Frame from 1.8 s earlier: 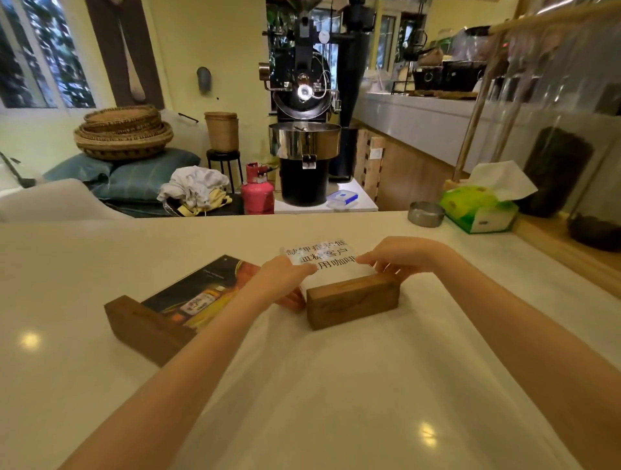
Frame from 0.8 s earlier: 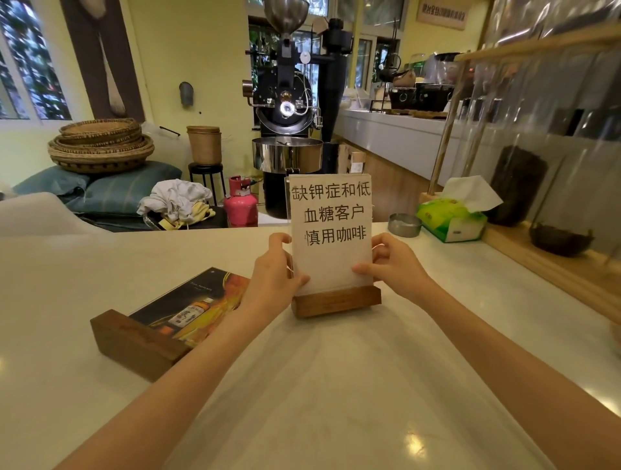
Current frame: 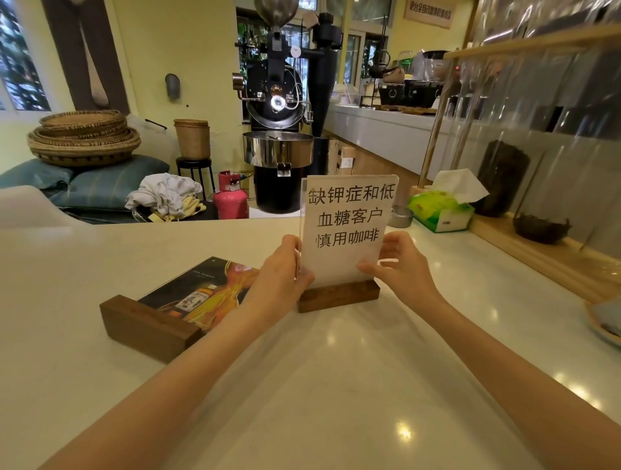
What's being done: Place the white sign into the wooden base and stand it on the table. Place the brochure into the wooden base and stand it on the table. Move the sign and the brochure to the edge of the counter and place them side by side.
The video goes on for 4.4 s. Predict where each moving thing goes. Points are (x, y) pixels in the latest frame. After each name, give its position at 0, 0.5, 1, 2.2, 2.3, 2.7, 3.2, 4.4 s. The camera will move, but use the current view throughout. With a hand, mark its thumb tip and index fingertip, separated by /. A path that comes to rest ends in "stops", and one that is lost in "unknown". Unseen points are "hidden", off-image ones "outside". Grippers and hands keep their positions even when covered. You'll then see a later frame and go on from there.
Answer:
white sign with wooden base: (343, 242) (345, 239) (345, 239) (345, 239) (345, 239) (345, 239) (345, 239) (408, 237)
black and orange brochure with wooden base: (190, 305) (190, 305) (191, 305) (232, 238) (233, 238) (232, 241) (232, 242) (317, 223)
left hand: (314, 271)/(305, 248) (218, 262)/(217, 254) (177, 291)/(172, 290) (216, 256)/(203, 226) (218, 257)/(203, 226) (216, 259)/(202, 227) (239, 264)/(204, 218) (320, 249)/(288, 202)
right hand: (360, 262)/(379, 242) (254, 283)/(258, 291) (220, 311)/(222, 314) (260, 255)/(267, 243) (261, 257)/(268, 244) (259, 261)/(270, 242) (339, 253)/(345, 243) (432, 239)/(425, 217)

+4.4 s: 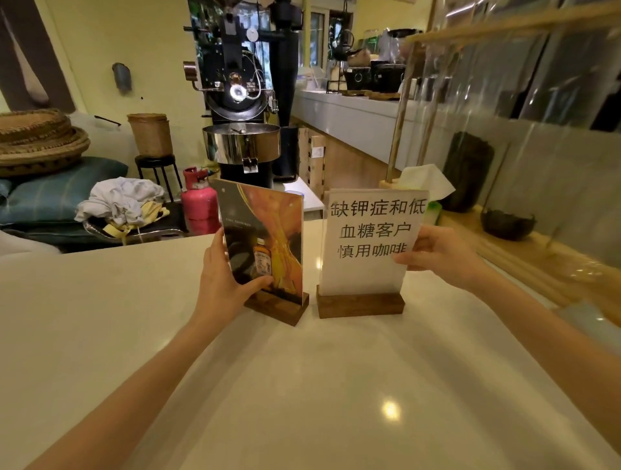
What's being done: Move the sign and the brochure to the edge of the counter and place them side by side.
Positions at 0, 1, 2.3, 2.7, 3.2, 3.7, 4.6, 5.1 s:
white sign with wooden base: (370, 253) (514, 240) (548, 240) stops
black and orange brochure with wooden base: (265, 250) (408, 217) (465, 210) (468, 210) (474, 206) (474, 205) (484, 197) (491, 198)
left hand: (273, 276)/(232, 226) (409, 246)/(377, 196) (455, 241)/(440, 184) (463, 240)/(442, 200) (459, 251)/(449, 241) (460, 252)/(453, 242) (471, 256)/(466, 250) (495, 266)/(498, 258)
right hand: (394, 257)/(385, 233) (540, 252)/(538, 233) (573, 254)/(582, 241) (588, 190)/(596, 172) (489, 167)/(491, 167) (496, 166)/(494, 169) (520, 156)/(518, 162) (555, 188)/(553, 184)

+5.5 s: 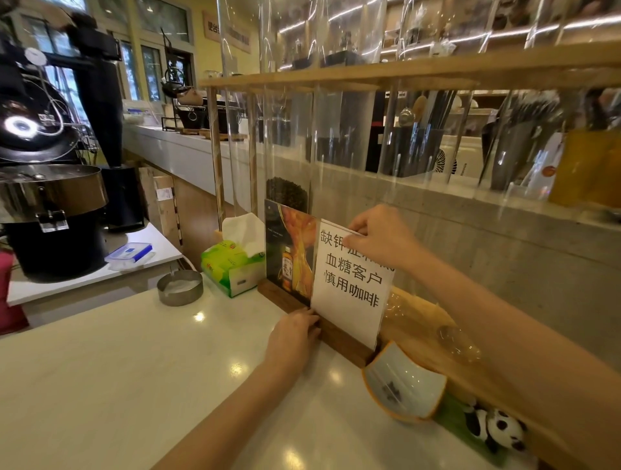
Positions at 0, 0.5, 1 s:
left hand: (319, 322)/(324, 309) (320, 326)/(311, 299) (317, 327)/(311, 300)

